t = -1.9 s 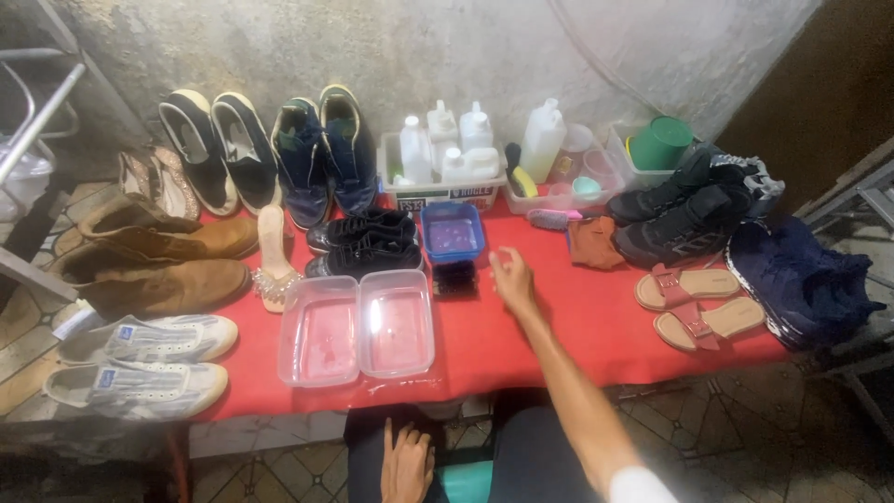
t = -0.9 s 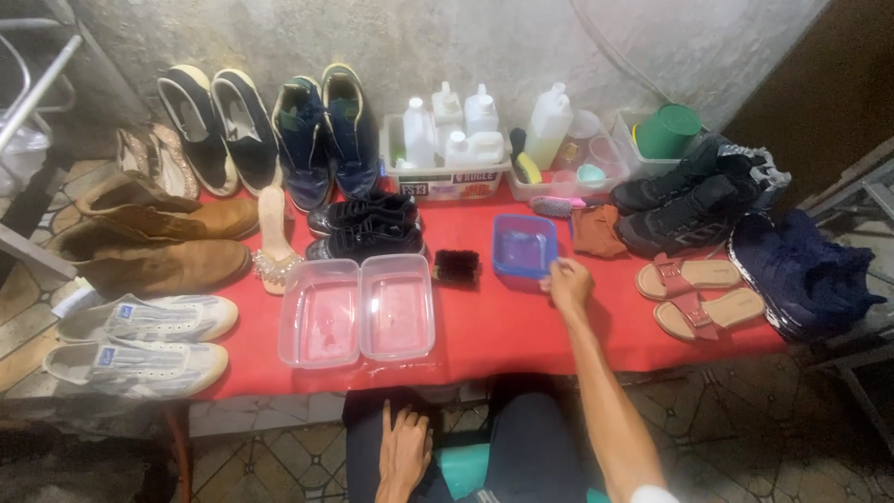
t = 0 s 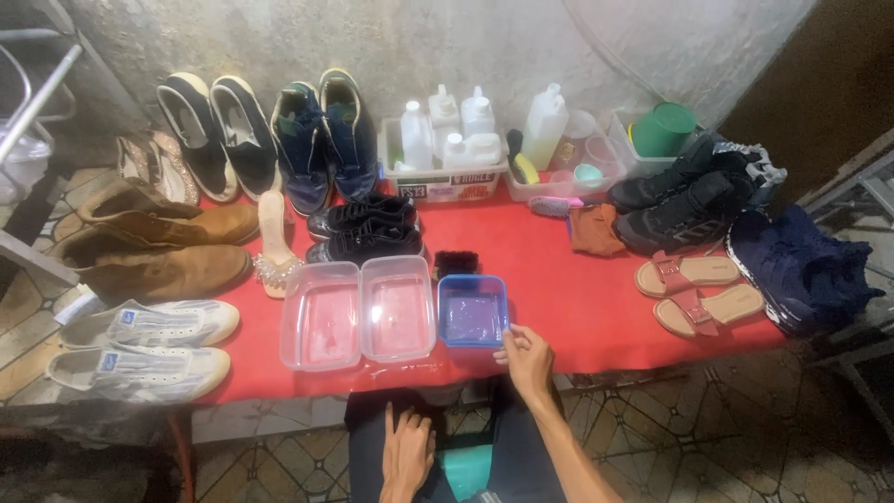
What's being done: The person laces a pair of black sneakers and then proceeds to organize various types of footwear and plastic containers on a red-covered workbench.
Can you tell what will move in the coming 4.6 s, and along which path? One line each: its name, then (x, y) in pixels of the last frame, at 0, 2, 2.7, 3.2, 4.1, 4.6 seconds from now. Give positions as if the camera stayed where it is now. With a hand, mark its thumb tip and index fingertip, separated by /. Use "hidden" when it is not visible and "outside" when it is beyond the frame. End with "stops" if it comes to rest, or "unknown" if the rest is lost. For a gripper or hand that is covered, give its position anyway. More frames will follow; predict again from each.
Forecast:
black sneaker with white sole: (366, 246) (383, 213) (572, 307) (564, 323) (552, 315) (552, 315)
black sneaker with white sole: (363, 217) (375, 179) (609, 275) (606, 295) (607, 312) (607, 312)
clear rectangular plastic container: (321, 316) (321, 316) (321, 316) (321, 316) (317, 314) (323, 282)
clear rectangular plastic container: (397, 309) (397, 309) (397, 309) (397, 309) (392, 308) (395, 280)
left hand: (432, 434)/(428, 427) (428, 426)/(421, 416) (430, 433)/(426, 425) (432, 430)/(433, 425) (321, 366)/(318, 364) (320, 329)/(323, 325)
right hand: (505, 332)/(507, 325) (422, 191)/(403, 167) (616, 313)/(623, 288) (585, 331)/(614, 312) (418, 351)/(411, 358) (406, 322)/(403, 326)

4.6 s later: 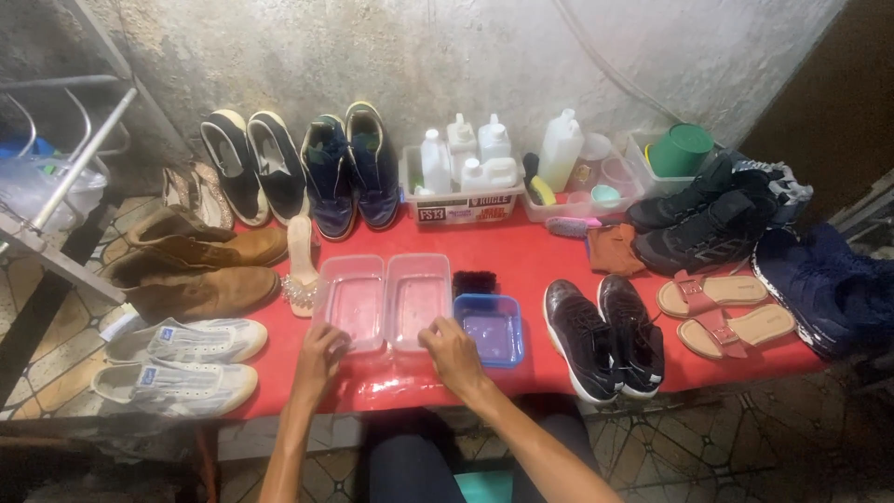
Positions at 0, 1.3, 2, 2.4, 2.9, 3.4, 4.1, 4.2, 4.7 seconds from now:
blue square plastic container: (490, 330) (490, 330) (494, 338) (518, 274) (492, 238) (476, 236) stops
clear rectangular plastic container: (351, 302) (361, 255) stops
clear rectangular plastic container: (419, 300) (423, 249) stops
small black shoe brush: (474, 282) (474, 282) (474, 282) (474, 282) (474, 282) (474, 282) (469, 292) (472, 292) (544, 242)
left hand: (347, 347)/(350, 343) (370, 290)/(364, 283) (464, 348)/(458, 338) (448, 360)/(449, 345) (426, 380)/(430, 375) (436, 387)/(439, 385) (440, 394)/(442, 391) stops
right hand: (430, 342)/(427, 346) (434, 282)/(432, 274) (522, 349)/(523, 348) (550, 278)/(550, 279) (516, 234)/(518, 239) (493, 245)/(505, 255) (480, 316)/(473, 275) (479, 315)/(475, 274) (532, 259)/(564, 233)

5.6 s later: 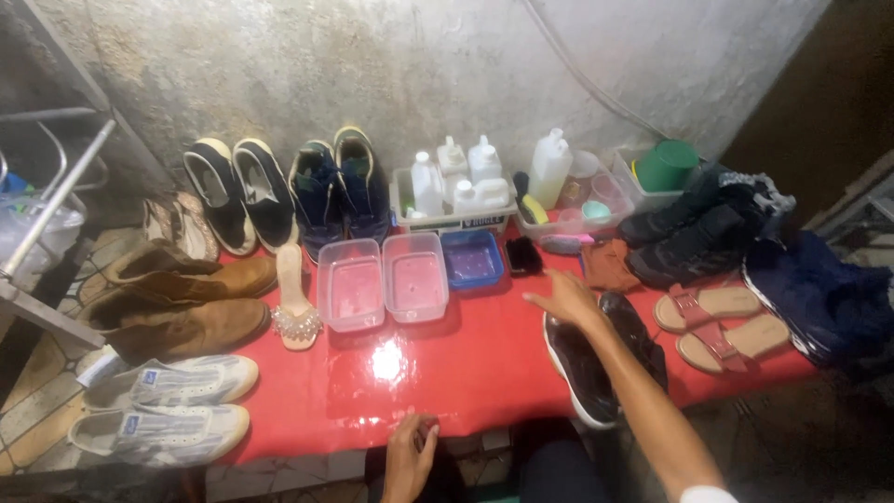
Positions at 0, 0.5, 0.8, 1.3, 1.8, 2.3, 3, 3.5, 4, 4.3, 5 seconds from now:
black sneaker with white sole: (578, 367) (590, 396) (512, 418) (466, 410) (474, 390) (482, 363) (478, 354) (473, 344) stops
black sneaker with white sole: (636, 340) (636, 340) (636, 340) (636, 340) (596, 355) (518, 347) stops
left hand: (436, 427)/(437, 427) (460, 439)/(459, 433) (492, 450)/(470, 402) (496, 449)/(455, 385) (504, 437)/(478, 409) (514, 418)/(489, 390) (508, 366)/(496, 338) (503, 362)/(505, 341) stops
right hand: (525, 298)/(546, 268) (573, 378)/(592, 321) (495, 388)/(513, 342) (546, 373)/(574, 343) (594, 405)/(610, 364) (514, 401)/(530, 353) (518, 358)/(536, 320) (508, 352)/(510, 327) stops

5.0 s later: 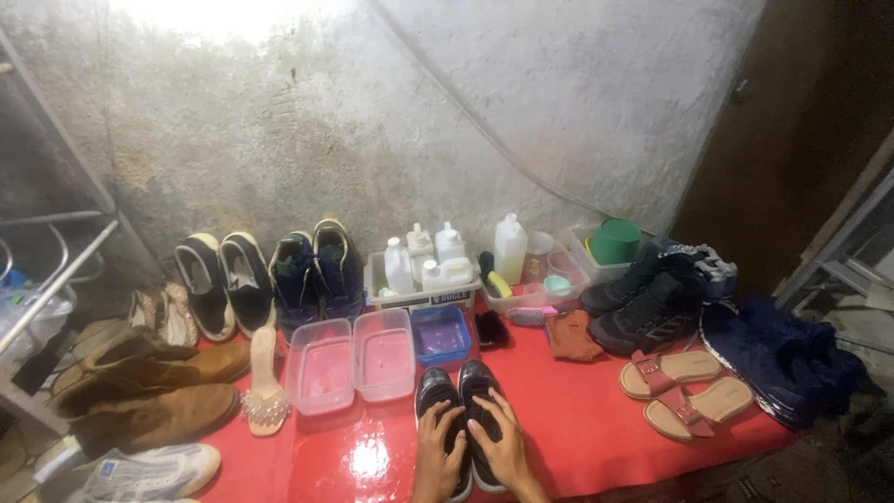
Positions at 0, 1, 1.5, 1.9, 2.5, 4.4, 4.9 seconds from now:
left hand: (463, 431)/(464, 409) (454, 429)/(445, 398) stops
right hand: (472, 422)/(474, 397) (494, 430)/(495, 394) (501, 429)/(498, 396) stops

